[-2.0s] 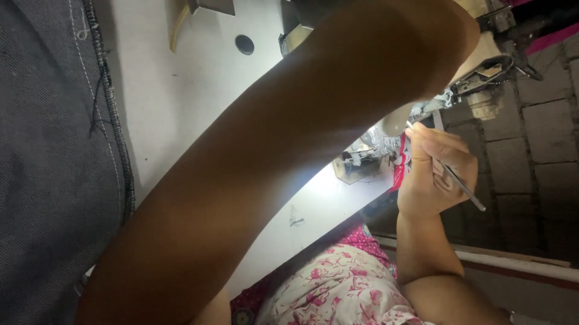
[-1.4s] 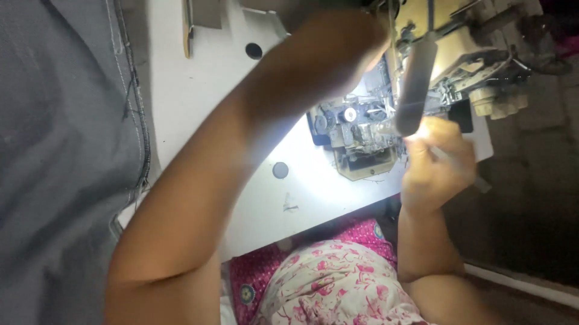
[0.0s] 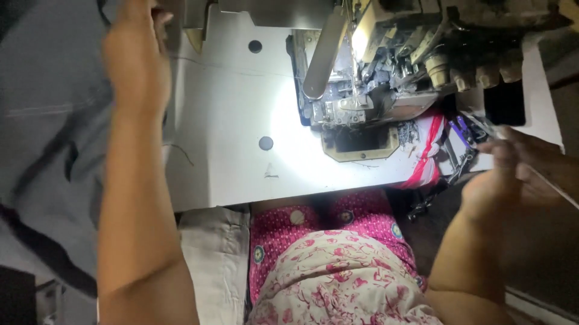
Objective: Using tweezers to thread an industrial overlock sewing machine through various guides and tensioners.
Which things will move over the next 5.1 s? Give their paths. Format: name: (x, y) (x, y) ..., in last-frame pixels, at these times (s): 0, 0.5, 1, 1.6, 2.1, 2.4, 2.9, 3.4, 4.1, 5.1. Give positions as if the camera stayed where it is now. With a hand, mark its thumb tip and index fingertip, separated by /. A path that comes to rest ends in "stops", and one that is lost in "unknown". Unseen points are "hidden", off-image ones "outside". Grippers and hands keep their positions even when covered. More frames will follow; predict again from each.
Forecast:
long metal tweezers: (527, 167) (529, 137) (530, 122) (539, 116) (559, 107) (552, 115) hidden hidden hidden (544, 127)
grey denim trousers: (54, 144) (54, 144) (54, 144) (54, 144) (54, 144) (54, 144) (72, 178) (216, 220) (198, 189) (267, 168)
hinged steel cloth plate: (270, 13) (284, 54) (297, 94) (349, 64) (349, 64) (349, 64) (349, 64) (349, 64) (349, 64) hidden
slim grey LED lamp: (326, 54) (326, 54) (326, 54) (398, 9) (469, 13) (435, 28) (406, 78) stops
right hand: (505, 142)/(504, 141) (567, 115)/outside (539, 118)/(539, 112) (543, 119)/(544, 111) (556, 116)/(552, 110) (564, 113)/(558, 110) (401, 190)/(389, 184) (274, 163)/(270, 150) (287, 163)/(293, 151) (363, 153)/(347, 146)

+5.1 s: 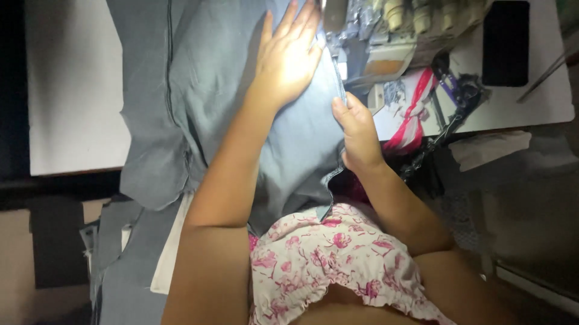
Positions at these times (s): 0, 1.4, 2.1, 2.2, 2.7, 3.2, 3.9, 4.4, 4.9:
grey denim trousers: (231, 99) (257, 60) (252, 42) (251, 61) (213, 74) (200, 63) (190, 54) (184, 65) (194, 90)
left hand: (318, 42)/(317, 8) (315, 67)/(302, 28) (234, 58)/(188, 38) (212, 87)/(185, 67) (334, 93)/(313, 58) (322, 77)/(307, 38) (318, 36)/outside (295, 0)/outside (288, 111)/(282, 108)
right hand: (333, 97)/(322, 94) (335, 116)/(323, 109) (333, 97)/(334, 85) (330, 99)/(334, 88) (332, 117)/(337, 91) (325, 107)/(331, 84) (331, 88)/(332, 72) (329, 100)/(329, 82) (328, 99)/(336, 90)

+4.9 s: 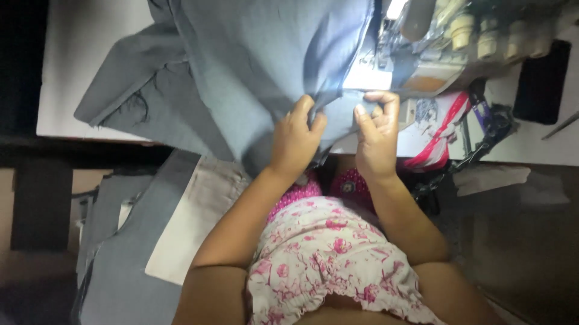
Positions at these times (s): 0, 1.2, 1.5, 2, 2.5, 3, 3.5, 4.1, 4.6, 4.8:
grey denim trousers: (240, 77) (226, 22) (229, 20) (219, 12) (193, 37) stops
beige hinged looper cover: (430, 79) (430, 79) (430, 79) (430, 79) (431, 75) (420, 113) (410, 116) stops
thread snips with dark cord: (484, 126) (480, 128) (391, 83) (398, 97) (468, 128) stops
left hand: (320, 112)/(313, 108) (297, 45)/(317, 15) (302, 47)/(309, 57) (240, 51)/(245, 57) (396, 114)/(405, 88) (392, 154)/(402, 139) (378, 99)/(358, 75) (373, 94)/(360, 71) (377, 93)/(357, 74) (377, 75)/(355, 31)
right hand: (362, 106)/(372, 98) (493, 107)/(495, 107) (384, 84)/(397, 77) (416, 93)/(414, 100) (396, 81)/(419, 76) (401, 128)/(414, 111) (577, 40)/(569, 54) (452, 91)/(440, 98) (485, 102)/(486, 104) (477, 108)/(479, 109)

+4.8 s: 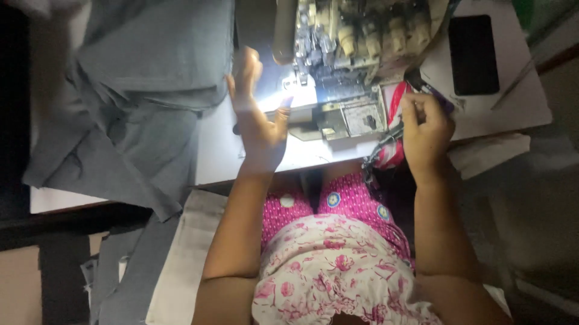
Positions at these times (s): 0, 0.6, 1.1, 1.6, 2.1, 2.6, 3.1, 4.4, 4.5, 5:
long metal tweezers: (513, 83) (513, 83) (513, 83) (513, 83) (512, 78) (511, 74) hidden (379, 84) (380, 83) (388, 88)
slim grey LED lamp: (285, 31) (322, 54) stops
left hand: (292, 91)/(252, 61) (327, 83)/(336, 70) (274, 124)/(257, 106) (245, 121)/(222, 109) (248, 121)/(222, 109) (248, 124)/(223, 107) (323, 177)/(343, 162) (271, 134)/(269, 127) (289, 122)/(294, 117) (335, 93)/(328, 83)
right hand: (406, 95)/(408, 96) (392, 101)/(392, 101) (462, 96)/(460, 97) (471, 102)/(474, 101) (504, 84)/(527, 86) (511, 92)/(517, 98) (505, 154)/(506, 154) (353, 82)/(360, 80) (356, 81)/(364, 78) (374, 83)/(384, 84)

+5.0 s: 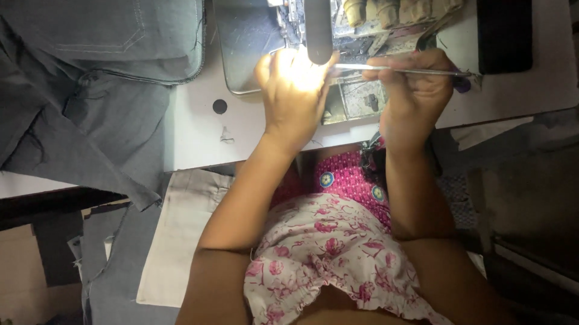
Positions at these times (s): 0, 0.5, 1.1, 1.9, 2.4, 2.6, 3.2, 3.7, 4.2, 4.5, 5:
long metal tweezers: (403, 70) (360, 108) (409, 148) (342, 126) (344, 110) (342, 109) (367, 103) (385, 124) (399, 107) (386, 63) (364, 109)
left hand: (335, 70)/(327, 56) (345, 137)/(350, 137) (336, 149)/(329, 145) (313, 119)/(306, 131) (316, 126)/(308, 108) (313, 122)/(311, 115) (298, 104)/(298, 114) (305, 101)/(312, 111) (296, 105)/(301, 112) (233, 111)/(243, 119) (284, 101)/(290, 108)
right hand: (386, 62)/(398, 64) (357, 105)/(345, 119) (365, 163)/(369, 151) (316, 127)/(321, 128) (316, 113)/(318, 115) (311, 116)/(312, 117) (341, 107)/(338, 95) (352, 119)/(371, 118) (359, 93)/(370, 105) (354, 61)/(371, 59) (339, 104)/(353, 102)

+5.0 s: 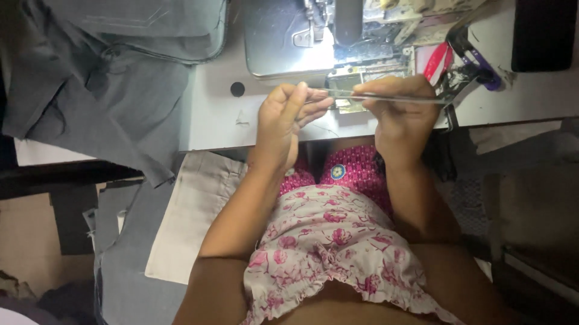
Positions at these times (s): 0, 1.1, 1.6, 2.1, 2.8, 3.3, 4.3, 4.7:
long metal tweezers: (387, 97) (410, 57) (407, 51) (408, 51) (403, 49) (404, 50) (396, 47) (388, 45)
left hand: (304, 85)/(309, 93) (229, 93)/(224, 83) (236, 93)/(228, 82) (238, 93)/(231, 82) (239, 92)/(232, 82) (240, 93)/(232, 82) (244, 94)/(232, 83) (245, 96)/(234, 83)
right hand: (362, 91)/(376, 90) (385, 54)/(400, 53) (379, 47)/(393, 48) (382, 47)/(394, 47) (378, 46)/(391, 45) (379, 47)/(392, 46) (371, 44)/(381, 44) (366, 44)/(372, 39)

